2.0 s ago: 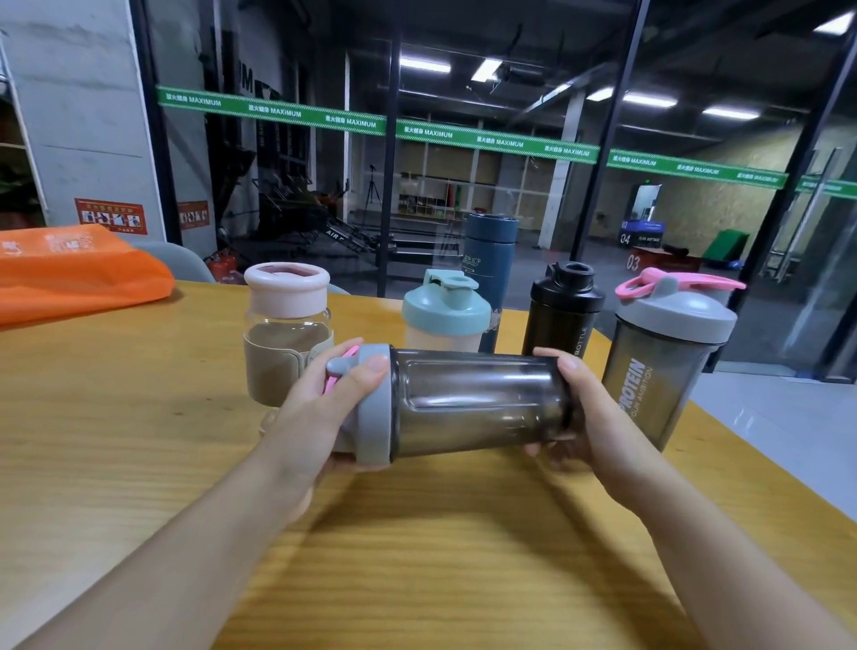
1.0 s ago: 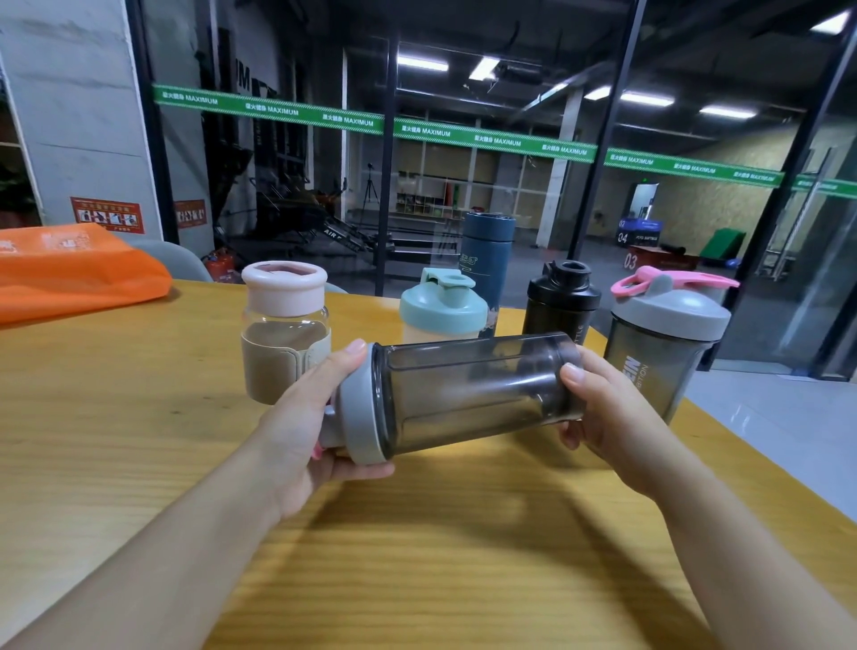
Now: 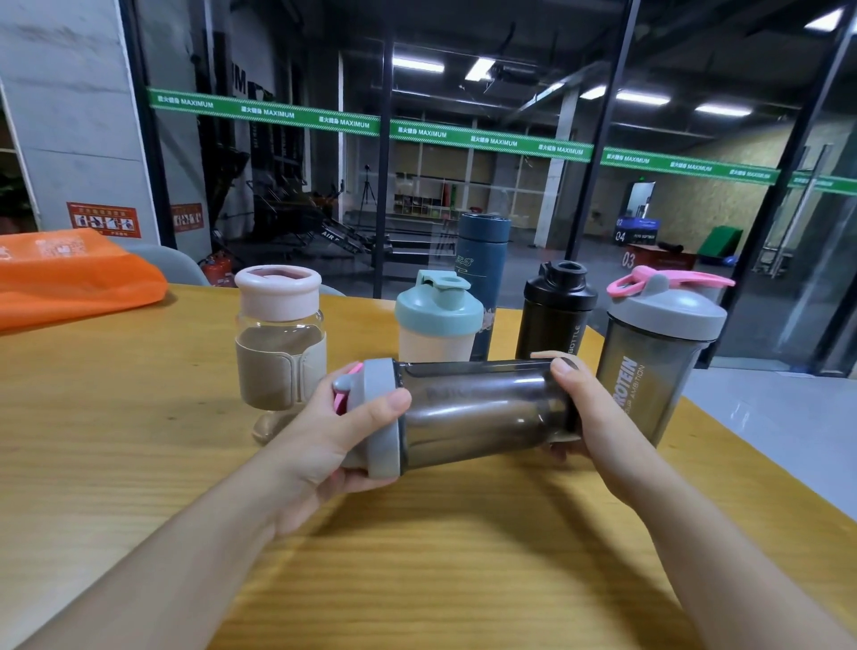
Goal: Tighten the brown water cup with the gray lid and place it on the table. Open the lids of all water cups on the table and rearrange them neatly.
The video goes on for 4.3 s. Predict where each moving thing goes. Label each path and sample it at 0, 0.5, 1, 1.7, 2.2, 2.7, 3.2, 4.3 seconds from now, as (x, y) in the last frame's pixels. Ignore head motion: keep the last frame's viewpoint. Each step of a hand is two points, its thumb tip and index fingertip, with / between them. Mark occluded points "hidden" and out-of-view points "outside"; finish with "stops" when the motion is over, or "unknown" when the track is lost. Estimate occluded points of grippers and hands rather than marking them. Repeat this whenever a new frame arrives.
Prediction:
brown shaker with gray lid and pink cap: (458, 411) (462, 404) (460, 406) (446, 381) (447, 377) (536, 380) (669, 412) (745, 430)
brown shaker with gray lid and pink cap: (652, 362) (652, 362) (652, 362) (652, 362) (652, 362) (652, 362) (652, 362) (671, 373)
left hand: (409, 403)/(386, 358) (408, 408)/(379, 342) (417, 431)/(367, 329) (396, 387)/(371, 308) (421, 403)/(356, 293) (419, 421)/(412, 369) (414, 445)/(429, 446) (676, 300)/(680, 256)
right hand: (547, 353)/(521, 363) (562, 361)/(531, 358) (554, 360)/(526, 373) (480, 444)/(504, 333) (453, 444)/(496, 327) (494, 440)/(566, 365) (607, 462)/(687, 420) (694, 453)/(764, 433)

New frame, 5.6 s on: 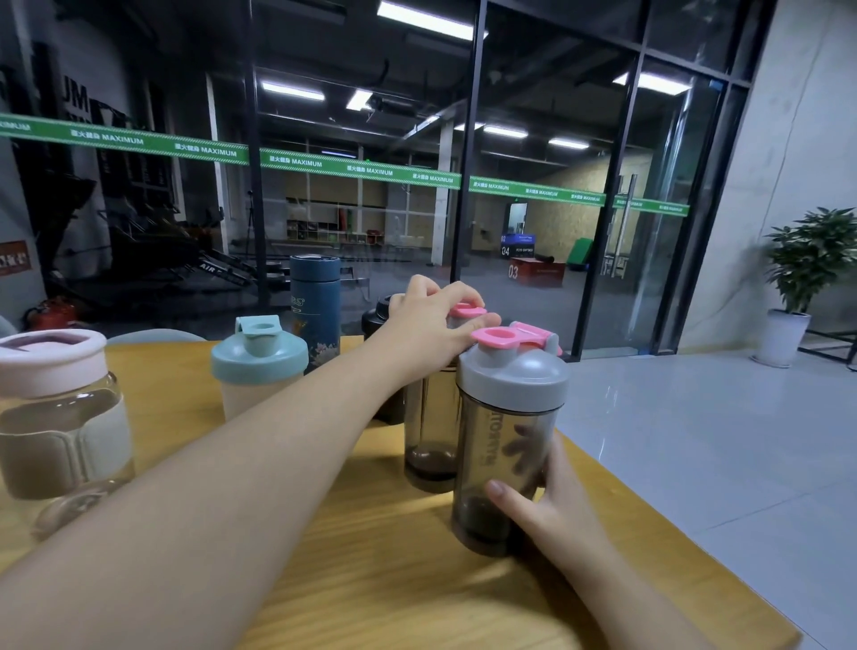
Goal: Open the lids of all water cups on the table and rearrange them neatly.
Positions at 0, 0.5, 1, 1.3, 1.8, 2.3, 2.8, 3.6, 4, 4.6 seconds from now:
black sport bottle: (387, 402) (387, 402) (387, 402) (387, 402) (387, 402) (393, 359) (390, 363) (330, 419) (316, 429) (313, 434)
left hand: (498, 315)/(489, 307) (448, 307)/(471, 305) (456, 304)/(431, 291) (453, 300)/(438, 297) (387, 265)/(400, 275) (418, 312)/(404, 290) (396, 305)/(395, 288) (333, 343)/(348, 314) (311, 347)/(338, 319) (340, 337)/(354, 324)
right hand: (486, 491)/(503, 437) (487, 496)/(508, 433) (509, 483)/(506, 428) (576, 343)/(577, 309) (452, 293)/(455, 286) (442, 308)/(415, 291) (434, 305)/(416, 290) (420, 285)/(420, 295) (425, 269)/(427, 275) (464, 310)/(488, 340)

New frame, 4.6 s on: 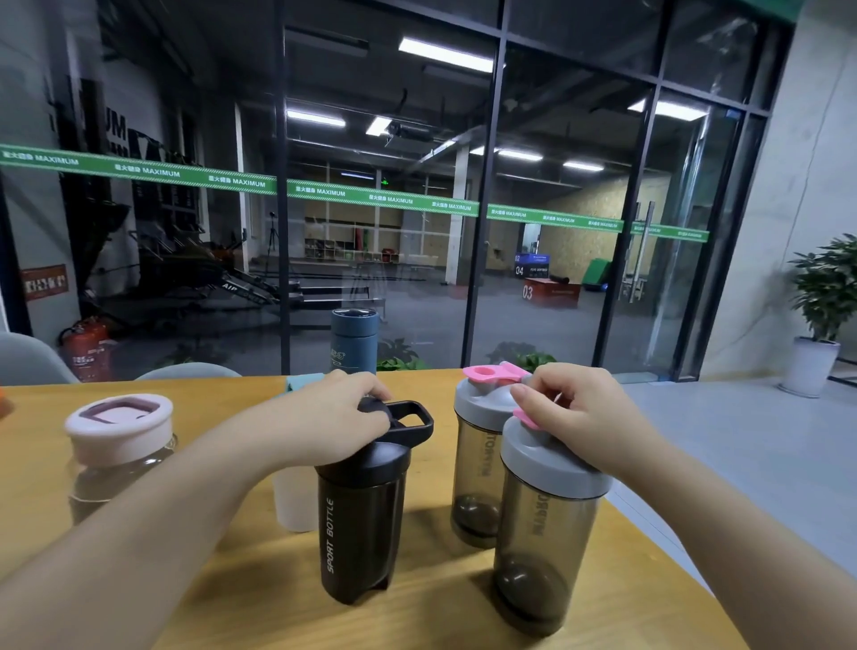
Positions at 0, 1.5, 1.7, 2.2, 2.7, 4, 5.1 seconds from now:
dark blue thermos: (355, 342) (355, 342) (355, 342) (353, 347) (373, 341) (450, 399) (452, 399)
left hand: (391, 409)/(401, 392) (367, 380)/(336, 380) (367, 380)/(338, 389) (364, 377)/(331, 374) (374, 373)/(333, 372) (363, 372)/(332, 380) (364, 375)/(341, 371)
right hand: (510, 386)/(536, 420) (362, 328)/(337, 282) (347, 338)/(323, 289) (339, 358)/(324, 308) (378, 331)/(358, 305) (461, 356)/(429, 335) (456, 350)/(426, 310)

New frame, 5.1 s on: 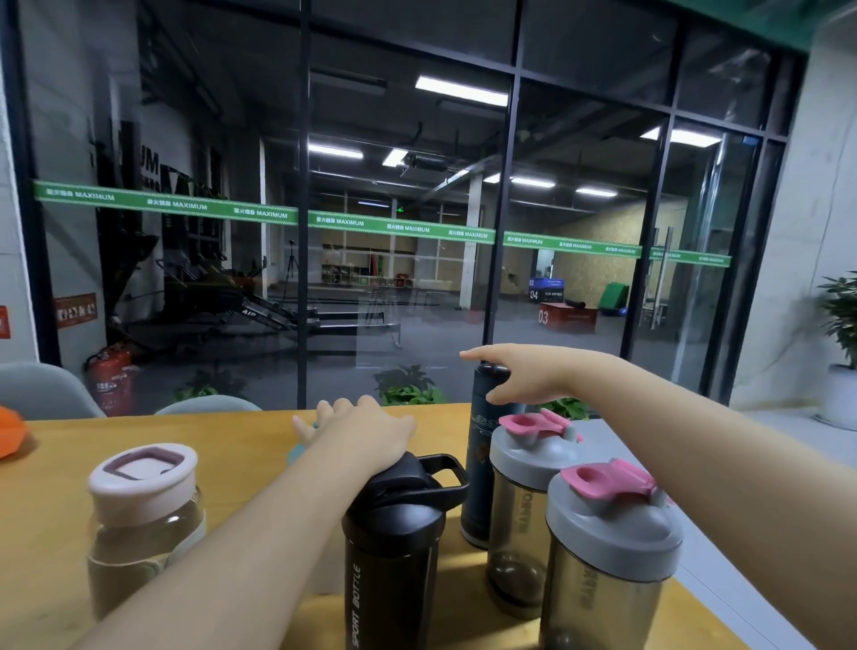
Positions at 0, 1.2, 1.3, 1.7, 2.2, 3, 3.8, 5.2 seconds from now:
black sport bottle: (392, 567) (393, 566) (396, 560) (419, 507) (420, 496) stops
frosted shaker with teal lid: (328, 563) (328, 563) (328, 563) (328, 563) (328, 563) (328, 563) (333, 521) (436, 583)
left hand: (392, 420)/(367, 414) (444, 488)/(420, 468) (445, 483)/(425, 469) (457, 444)/(426, 438) (457, 435)/(426, 428) (427, 428)/(398, 371) (346, 457)/(343, 421) (412, 480)/(418, 442)
right hand: (489, 394)/(456, 351) (492, 410)/(482, 419) (494, 409)/(480, 421) (491, 411)/(479, 422) (492, 410)/(480, 425) (502, 414)/(480, 424) (502, 413)/(480, 419) (507, 436)/(477, 411)

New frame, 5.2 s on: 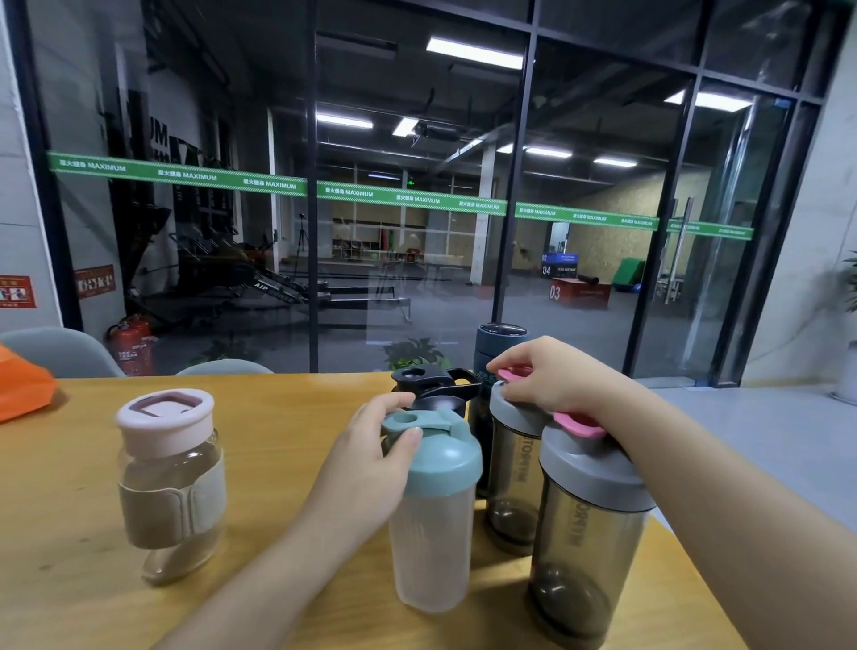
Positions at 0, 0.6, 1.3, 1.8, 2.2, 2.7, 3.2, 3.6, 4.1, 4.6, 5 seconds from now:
black sport bottle: (431, 389) (431, 389) (419, 427) stops
frosted shaker with teal lid: (434, 509) (462, 502) (459, 502) (459, 502) (456, 508) (455, 554) stops
glass bottle with pink lid and sleeve: (171, 487) (171, 487) (171, 487) (171, 487) (171, 487) (171, 487) (171, 487) (160, 481) (261, 492) (334, 496) (328, 488)
left hand: (414, 424)/(420, 390) (458, 429)/(454, 389) (449, 399)/(419, 373) (430, 372)/(414, 354) (460, 436)/(455, 404) (455, 473)/(449, 418) (278, 467)/(263, 406) (222, 468)/(242, 410) (253, 441)/(301, 388) (331, 437)/(369, 392) (350, 433)/(349, 393)

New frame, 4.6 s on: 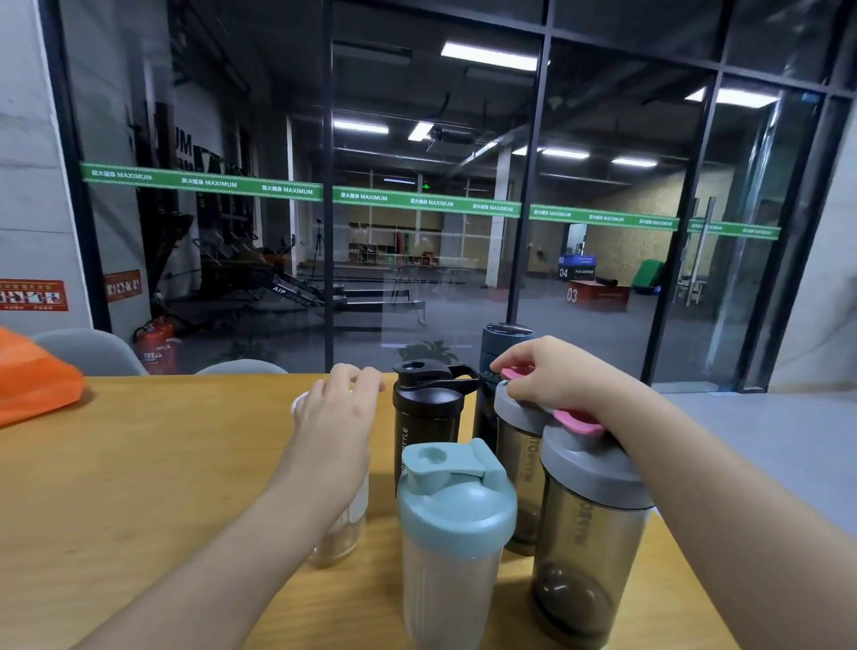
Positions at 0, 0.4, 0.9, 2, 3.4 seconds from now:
glass bottle with pink lid and sleeve: (339, 489) (332, 480) (349, 486) (409, 456) (451, 427)
left hand: (337, 432)/(375, 389) (354, 428)/(355, 390) (345, 439)/(348, 375) (417, 436)/(409, 380) (463, 516)/(453, 442)
right hand: (510, 385)/(482, 362) (509, 385)/(482, 364) (509, 386)/(482, 366) (508, 365)/(511, 375) (548, 295)/(534, 310)

